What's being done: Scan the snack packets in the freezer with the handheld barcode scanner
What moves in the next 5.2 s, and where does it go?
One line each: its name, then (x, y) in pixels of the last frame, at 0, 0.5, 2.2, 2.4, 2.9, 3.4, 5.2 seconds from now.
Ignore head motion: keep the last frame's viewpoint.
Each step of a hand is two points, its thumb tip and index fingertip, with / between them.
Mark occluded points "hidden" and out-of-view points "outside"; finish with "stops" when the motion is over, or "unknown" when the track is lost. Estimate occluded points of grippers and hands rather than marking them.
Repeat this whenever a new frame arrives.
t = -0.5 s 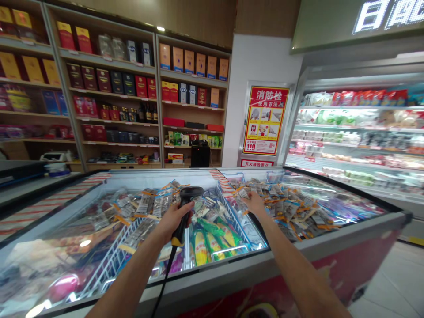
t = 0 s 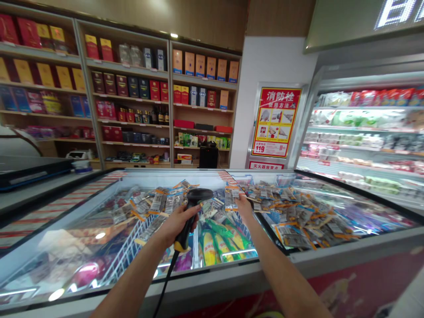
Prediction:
black and yellow barcode scanner: (192, 210) (186, 209) (190, 206) (183, 208) (188, 208) (206, 211) (196, 206)
clear snack packet with white label: hidden hidden hidden hidden hidden (256, 205) (233, 194)
left hand: (202, 206)/(197, 216) (196, 205)/(191, 214) (199, 203)/(196, 211) (192, 203)/(188, 212) (198, 203)/(193, 213) (214, 206)/(210, 216) (205, 202)/(202, 208)
right hand: (236, 199)/(233, 195) (235, 203)/(237, 205) unknown

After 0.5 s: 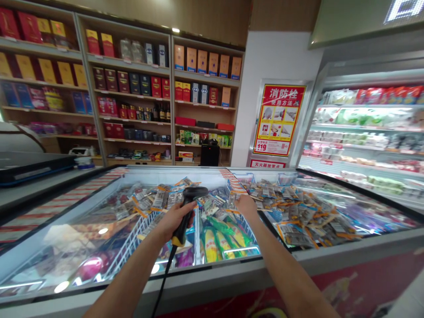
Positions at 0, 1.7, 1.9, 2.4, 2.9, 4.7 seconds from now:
black and yellow barcode scanner: (189, 206) (193, 203) (185, 205) (190, 206) (208, 208) (198, 204)
clear snack packet with white label: hidden hidden hidden hidden (258, 203) (234, 191)
left hand: (198, 202)/(193, 211) (201, 200)/(198, 209) (194, 200)/(190, 210) (200, 201)/(195, 210) (216, 204)/(212, 213) (207, 199)/(204, 205)

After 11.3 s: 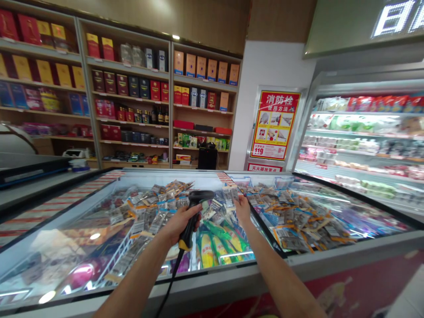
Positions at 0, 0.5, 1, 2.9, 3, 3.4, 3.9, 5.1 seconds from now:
black and yellow barcode scanner: (194, 210) (198, 209) (177, 208) (185, 216) (188, 215) (194, 213) (199, 213) (199, 212)
clear snack packet with white label: (230, 198) (230, 197) (220, 199) hidden hidden hidden hidden hidden
left hand: (203, 205)/(199, 213) (207, 205)/(204, 214) (188, 203)/(185, 213) (195, 208)/(191, 216) (196, 208)/(192, 216) (204, 207)/(199, 216) (208, 207)/(204, 216) (209, 207)/(205, 218)
right hand: (235, 200)/(236, 198) (235, 201)/(235, 198) (225, 202)/(225, 196) unknown

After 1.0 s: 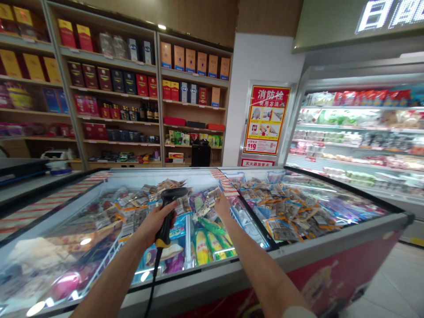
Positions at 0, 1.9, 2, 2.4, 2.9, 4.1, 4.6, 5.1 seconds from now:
black and yellow barcode scanner: (168, 208) (176, 216) (179, 215) (185, 212) (190, 212) (191, 211) stops
orange-edged clear snack packet: hidden hidden hidden hidden hidden hidden (260, 193) (244, 191)
left hand: (179, 203)/(176, 213) (186, 207)/(183, 216) (187, 207)/(184, 215) (195, 206)/(191, 215) (200, 205)/(195, 214) (201, 205)/(197, 216) (204, 206)/(199, 216) (204, 204)/(200, 214)

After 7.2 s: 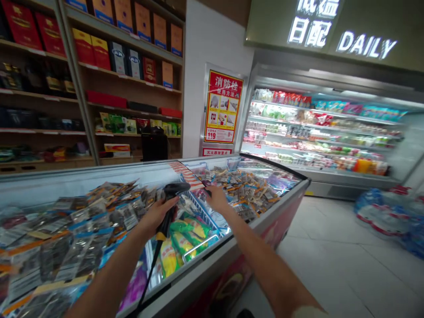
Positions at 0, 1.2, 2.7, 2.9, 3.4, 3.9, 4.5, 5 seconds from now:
black and yellow barcode scanner: (170, 203) (178, 206) (217, 195) (216, 197) (212, 201) (210, 200) (200, 190) (197, 189)
orange-edged clear snack packet: hidden (240, 199) (197, 196) (191, 194) (184, 184) (184, 183) (172, 190) (164, 196)
left hand: (181, 197)/(177, 207) (187, 201)/(184, 212) (194, 200)/(194, 191) (192, 197)/(188, 193) (182, 188)/(180, 185) (182, 189)/(180, 186) (172, 192)/(174, 185) (179, 204)/(180, 201)
right hand: (205, 198)/(204, 189) (239, 204)/(243, 201) (219, 190)/(215, 192) (218, 191)/(210, 193) (213, 194)/(208, 200) (209, 193)/(204, 198) (202, 183)/(198, 190) (195, 183)/(194, 186)

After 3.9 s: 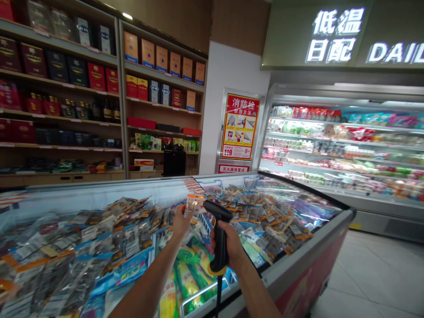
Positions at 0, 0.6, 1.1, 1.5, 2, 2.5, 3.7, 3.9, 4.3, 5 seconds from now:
black and yellow barcode scanner: (220, 230) (209, 216) (206, 215) (204, 214) (172, 216) (176, 221) (176, 225) (178, 225) (178, 222) (118, 226)
orange-edged clear snack packet: (194, 205) (180, 212) (172, 217) (169, 218) hidden hidden hidden hidden hidden hidden
orange-edged clear snack packet: hidden hidden hidden hidden (248, 213) (251, 206) (224, 201) (223, 202) (222, 203) (185, 211)
left hand: (192, 211)/(190, 207) (181, 214)/(184, 205) (187, 229)/(188, 225) (191, 215)/(195, 220) (177, 215)/(177, 223) (180, 218)/(182, 225) (180, 218)/(180, 229) (180, 218)/(182, 231) (180, 215)/(182, 228) (129, 217)/(126, 230)
right hand: (219, 221)/(213, 226) (211, 207)/(207, 215) (204, 207)/(203, 210) (201, 208)/(200, 208) (239, 213)/(244, 212) (251, 214)/(251, 213) (225, 213)/(224, 209) (225, 212)/(224, 210) (224, 213)/(223, 210) (187, 217)/(185, 213)

